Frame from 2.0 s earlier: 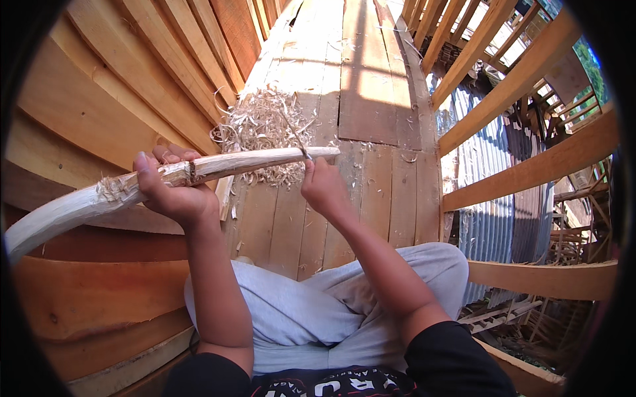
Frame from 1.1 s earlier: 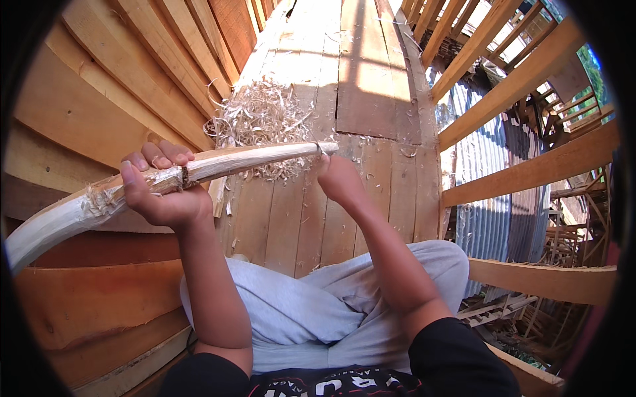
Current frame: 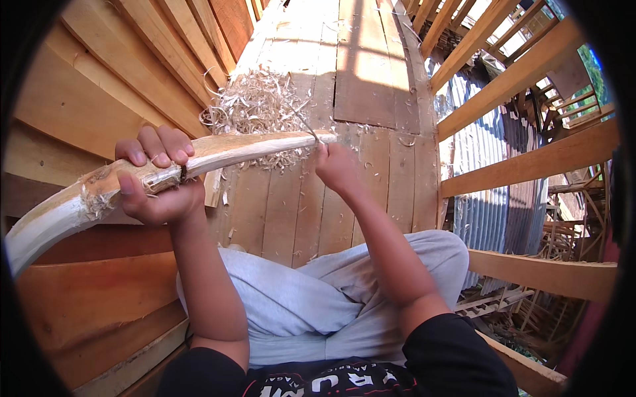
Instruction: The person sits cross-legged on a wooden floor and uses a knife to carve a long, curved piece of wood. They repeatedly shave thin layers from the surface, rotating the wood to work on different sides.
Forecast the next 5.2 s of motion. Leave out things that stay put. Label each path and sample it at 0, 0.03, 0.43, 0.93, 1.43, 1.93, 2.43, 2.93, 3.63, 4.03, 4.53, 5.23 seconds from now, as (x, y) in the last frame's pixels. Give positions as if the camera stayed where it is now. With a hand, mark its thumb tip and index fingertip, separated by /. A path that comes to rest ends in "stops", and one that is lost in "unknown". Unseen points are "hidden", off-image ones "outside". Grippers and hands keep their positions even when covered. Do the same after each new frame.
long curved piece of pale wood: (167, 173) (167, 174) (169, 173) (163, 169) (161, 175) (166, 169) (166, 169) (159, 175) (154, 167) (153, 164) (161, 165) (163, 167)
carving knife: (314, 136) (328, 139) (323, 138) (303, 138) (280, 143) (325, 136) (326, 139) (306, 142) (291, 139) (291, 135) (332, 142) (304, 133)
left hand: (118, 185)/(139, 158) (119, 184)/(140, 158) (122, 182)/(143, 159) (117, 162)/(138, 154) (116, 169)/(138, 158) (120, 169)/(141, 154) (122, 176)/(141, 157) (115, 179)/(134, 160) (111, 147)/(134, 157) (112, 148)/(134, 158) (114, 151)/(138, 156) (117, 161)/(138, 155)
right hand: (325, 148)/(330, 160) (330, 149)/(334, 161) (324, 147)/(328, 162) (309, 148)/(314, 164) (298, 148)/(305, 163) (325, 143)/(329, 157) (329, 146)/(334, 157) (322, 153)/(329, 166) (305, 143)/(309, 158) (304, 144)/(306, 161) (327, 148)/(331, 160) (310, 142)/(316, 157)

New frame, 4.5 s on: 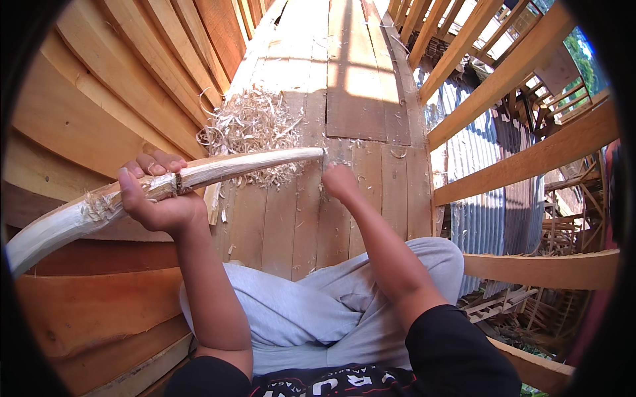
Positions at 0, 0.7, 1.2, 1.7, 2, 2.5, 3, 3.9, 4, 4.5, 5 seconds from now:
long curved piece of pale wood: (162, 186) (164, 187) (163, 201) (169, 200) (166, 200) (167, 195) (163, 195) (166, 191) (162, 191) (162, 183) (161, 185)
carving knife: (324, 159) (296, 151) (282, 163) (314, 157) (297, 158) (309, 158) (281, 161) (315, 155) (293, 156) (291, 148) (297, 151)
left hand: (118, 172)/(140, 176) (121, 181)/(140, 176) (129, 216)/(144, 186) (132, 216)/(147, 184) (128, 214)/(144, 184) (129, 208)/(145, 181) (123, 193)/(140, 179) (126, 189)/(142, 175) (123, 190)/(140, 177) (121, 176)/(141, 174) (120, 173)/(140, 172)
right hand: (319, 165)/(324, 176) (303, 160)/(309, 174) (295, 169)/(305, 181) (318, 164)/(323, 175) (300, 167)/(308, 182) (316, 165)/(323, 180) (299, 167)/(308, 182) (316, 162)/(322, 177) (304, 163)/(311, 179) (298, 159)/(304, 176) (304, 161)/(310, 178)

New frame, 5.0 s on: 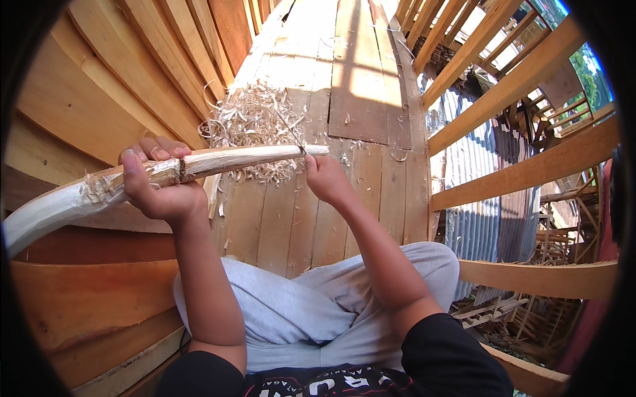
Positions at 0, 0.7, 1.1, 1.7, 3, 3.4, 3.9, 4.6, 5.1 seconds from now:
long curved piece of pale wood: (165, 173) (168, 174) (170, 176) (167, 176) (167, 178) (169, 188) stops
carving knife: (301, 148) (317, 151) (320, 152) (307, 150) (299, 152) (292, 156) (284, 155) stops
left hand: (123, 158)/(144, 158) (122, 163)/(144, 160) (125, 165)/(146, 161) (122, 172)/(144, 162) (124, 171)/(141, 161) (128, 198)/(146, 168) (130, 194)/(148, 168) stops
right hand: (307, 158)/(312, 175) (319, 157)/(321, 174) (320, 159)/(322, 176) (315, 159)/(320, 174) (311, 164)/(314, 181) (306, 162)/(312, 177) (292, 163)/(300, 179) (301, 163)/(307, 177) (300, 166)/(306, 180)

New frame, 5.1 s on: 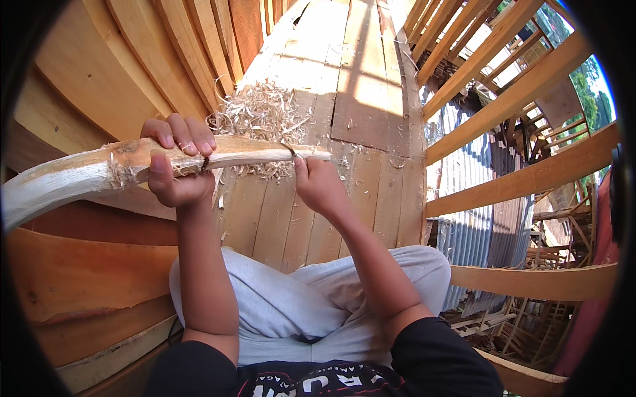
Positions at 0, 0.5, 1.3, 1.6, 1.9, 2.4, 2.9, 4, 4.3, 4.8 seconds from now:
carving knife: (293, 153) (307, 151) (325, 156) (321, 154) (301, 150) (335, 159) (303, 155) (317, 155) (321, 157) (325, 157)
left hand: (156, 163)/(170, 143) (161, 154)/(172, 138) (156, 154)/(172, 138) (155, 157)/(171, 142) (153, 153)/(170, 141) (158, 150)/(173, 136) (154, 176)/(172, 146) (177, 158)/(182, 138) (195, 148)/(192, 133) (189, 149)/(188, 135)
right hand: (307, 164)/(311, 179) (311, 160)/(315, 176) (326, 163)/(328, 178) (322, 161)/(323, 177) (314, 158)/(317, 175) (331, 165)/(332, 180) (309, 160)/(315, 179) (323, 163)/(327, 175) (326, 172)/(327, 188) (325, 168)/(325, 181)

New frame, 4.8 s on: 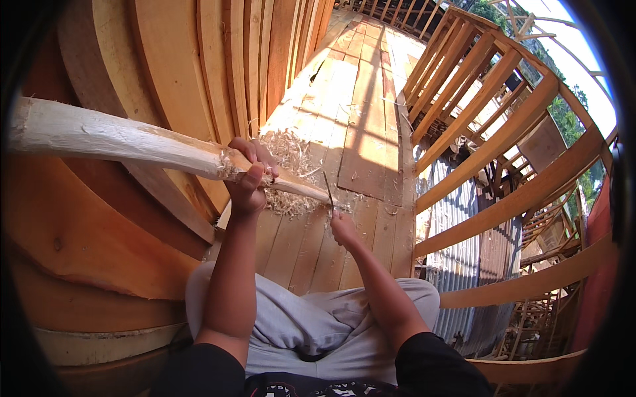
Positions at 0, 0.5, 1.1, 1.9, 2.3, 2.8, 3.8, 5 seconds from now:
long curved piece of pale wood: (253, 173) (253, 173) (248, 170) (246, 165) (240, 169) (241, 168) (242, 169) (247, 167)
carving knife: (331, 200) (322, 198) (328, 196) (322, 191) (310, 191) (312, 191) (312, 193) (336, 200)
left hand: (260, 167)/(251, 159) (236, 158)/(238, 155) (227, 146)/(233, 152) (228, 141)/(231, 152) (221, 143)/(226, 155) (224, 144)/(228, 153) stops
right hand: (331, 209)/(330, 221) (327, 206)/(327, 217) (330, 200)/(326, 213) (326, 200)/(324, 209) (318, 201)/(319, 213) (320, 201)/(319, 213) (320, 201)/(320, 212) (332, 210)/(331, 220)

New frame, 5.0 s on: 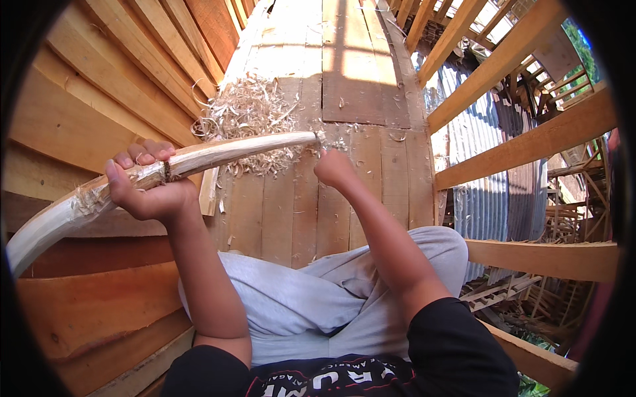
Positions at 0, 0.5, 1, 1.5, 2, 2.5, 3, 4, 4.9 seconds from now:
long curved piece of pale wood: (150, 175) (146, 183) (150, 177) (149, 182) (149, 180) (150, 180) (106, 224) stops
carving knife: (319, 140) (309, 143) (321, 142) (316, 146) (321, 142) (351, 139) (356, 156) (377, 175) (327, 186)
left hand: (106, 167)/(129, 167) (106, 174)/(128, 170) (106, 173)/(128, 169) (104, 175)/(128, 172) (105, 172)/(128, 168) (109, 171)/(129, 169) (61, 236)/(82, 218) stops
right hand: (316, 155)/(320, 165) (320, 156)/(324, 168) (324, 160)/(328, 165) (323, 160)/(328, 168) (327, 164)/(330, 162) (351, 148)/(361, 160) (370, 167)/(370, 157) (394, 175)/(391, 165) (344, 183)/(340, 174)

